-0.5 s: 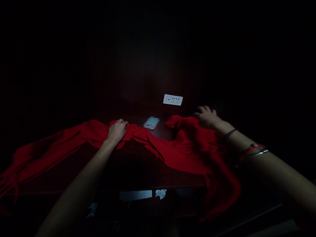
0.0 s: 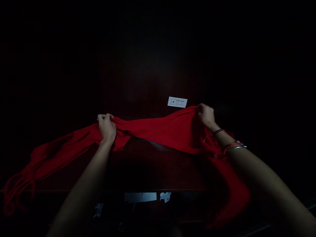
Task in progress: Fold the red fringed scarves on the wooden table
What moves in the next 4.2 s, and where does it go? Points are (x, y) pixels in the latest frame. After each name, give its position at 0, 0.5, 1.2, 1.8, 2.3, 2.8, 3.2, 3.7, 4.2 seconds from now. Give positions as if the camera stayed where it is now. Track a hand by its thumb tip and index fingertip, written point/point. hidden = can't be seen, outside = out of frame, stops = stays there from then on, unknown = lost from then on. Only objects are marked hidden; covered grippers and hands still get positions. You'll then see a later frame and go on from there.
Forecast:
red fringed scarf: (127, 129) (131, 133) (125, 134) (124, 133) (138, 136) (133, 130) (112, 131) (109, 134) (121, 148)
left hand: (110, 123)/(115, 119) (120, 125)/(125, 122) (110, 124)/(111, 117) (144, 142)/(146, 140) (140, 126)/(142, 126) (134, 114)/(134, 115) (79, 89)/(75, 83) (138, 145)/(139, 141) (132, 140)/(133, 140)
right hand: (198, 114)/(195, 112) (180, 141)/(176, 135) (193, 126)/(191, 126) (173, 143)/(171, 143) (168, 140)/(166, 138) (191, 131)/(190, 133) (184, 138)/(181, 138) (171, 149)/(169, 144) (199, 142)/(196, 144)

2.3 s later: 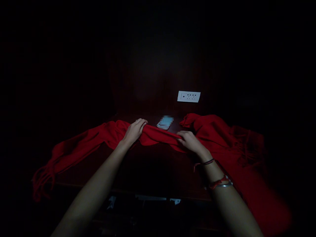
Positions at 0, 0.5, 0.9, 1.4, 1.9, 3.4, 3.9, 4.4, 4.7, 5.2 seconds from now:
red fringed scarf: (144, 135) (139, 129) (117, 129) (116, 133) (127, 147) (126, 131) (124, 137) (127, 137) (131, 139) (132, 137)
left hand: (147, 125)/(149, 124) (139, 112)/(140, 112) (85, 88)/(82, 83) (145, 144)/(147, 140) (139, 138)/(140, 139) (130, 100)/(131, 103) (155, 154)/(163, 149) (160, 136)/(165, 137) (167, 144)/(168, 144) (170, 152)/(175, 145)
right hand: (178, 139)/(175, 137) (204, 129)/(204, 132) (196, 137)/(193, 137) (181, 150)/(179, 144) (215, 143)/(211, 145) (213, 122)/(210, 122) (181, 162)/(178, 155) (184, 140)/(182, 141) (187, 147)/(182, 142) (195, 138)/(189, 139)

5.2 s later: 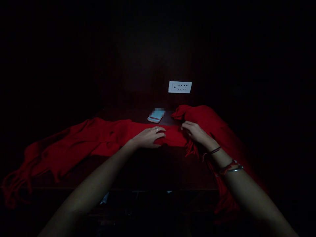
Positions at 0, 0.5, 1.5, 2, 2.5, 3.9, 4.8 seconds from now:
red fringed scarf: (118, 133) (118, 133) (113, 134) (114, 135) (113, 135) (114, 136) (112, 139)
left hand: (161, 145)/(165, 138) (162, 135)/(164, 135) (163, 131)/(163, 131) (153, 124)/(155, 124) (150, 127)/(156, 126) (163, 135)/(166, 135) (167, 144)/(171, 143)
right hand: (186, 130)/(180, 131) (175, 145)/(177, 140) (178, 131)/(178, 133) (171, 144)/(173, 137) (171, 138)/(174, 140) (206, 89)/(202, 90) (177, 155)/(169, 154)

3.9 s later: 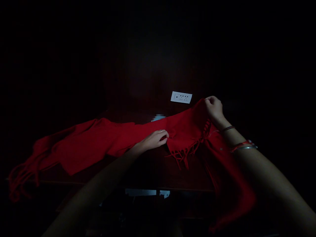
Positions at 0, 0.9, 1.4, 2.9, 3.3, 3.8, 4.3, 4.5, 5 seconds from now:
red fringed scarf: (121, 137) (119, 140) (118, 138) (120, 138) (121, 139) (122, 141) (123, 142) (122, 142) (113, 140)
left hand: (166, 139)/(169, 139) (169, 147)/(172, 147) (166, 146)/(169, 144) (176, 144)/(177, 144) (171, 143)/(175, 141) (166, 142)/(170, 140) (158, 149)/(164, 146) (153, 146)/(158, 146) (148, 144)/(150, 144)
right hand: (205, 102)/(202, 103) (178, 158)/(171, 157) (167, 160)/(171, 161) (180, 148)/(177, 144) (191, 142)/(187, 142) (217, 129)/(214, 128) (228, 126)/(223, 125) (227, 128)/(223, 127) (225, 139)/(220, 136)

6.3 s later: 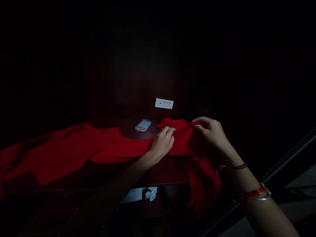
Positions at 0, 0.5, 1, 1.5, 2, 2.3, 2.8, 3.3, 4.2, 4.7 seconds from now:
red fringed scarf: (107, 145) (102, 145) (102, 144) (102, 143) (103, 143) (104, 142) (103, 142) (103, 142) (103, 142) (104, 139)
left hand: (172, 136)/(177, 130) (167, 140)/(168, 132) (160, 137)/(160, 135) (150, 139)/(155, 140) (148, 144)/(149, 145) (145, 142)/(137, 149) (143, 151)/(143, 151) (144, 153)/(147, 152) (135, 149)/(137, 150) (135, 141)/(145, 135)
right hand: (195, 125)/(191, 124) (194, 116)/(190, 115) (199, 118)/(196, 117) (197, 121)/(194, 120) (192, 129)/(190, 129) (190, 134)/(190, 137) (185, 139)/(186, 141) (153, 152)/(151, 152) (174, 137)/(172, 139) (185, 115)/(183, 117)

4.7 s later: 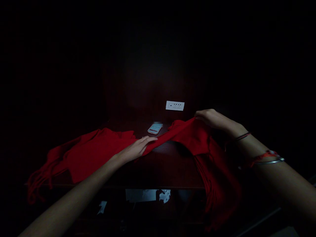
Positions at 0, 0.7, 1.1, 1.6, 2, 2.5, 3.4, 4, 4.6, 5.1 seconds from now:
red fringed scarf: (121, 143) (123, 149) (117, 135) (130, 150) (130, 143) (132, 129) (126, 142) stops
left hand: (148, 145)/(157, 139) (161, 154)/(161, 148) (148, 135)/(146, 136) (139, 135)/(138, 135) (126, 128)/(130, 131) (132, 115)/(132, 115) (144, 164)/(147, 164) (156, 149)/(154, 140) (156, 148)/(150, 136) (156, 147)/(150, 136)
right hand: (196, 118)/(194, 120) (200, 103)/(199, 105) (199, 122)/(198, 125) (201, 133)/(199, 135) (192, 136)/(189, 137) (197, 113)/(197, 114) (213, 154)/(208, 150) (188, 136)/(186, 135) (197, 128)/(198, 127) (195, 124)/(194, 123)

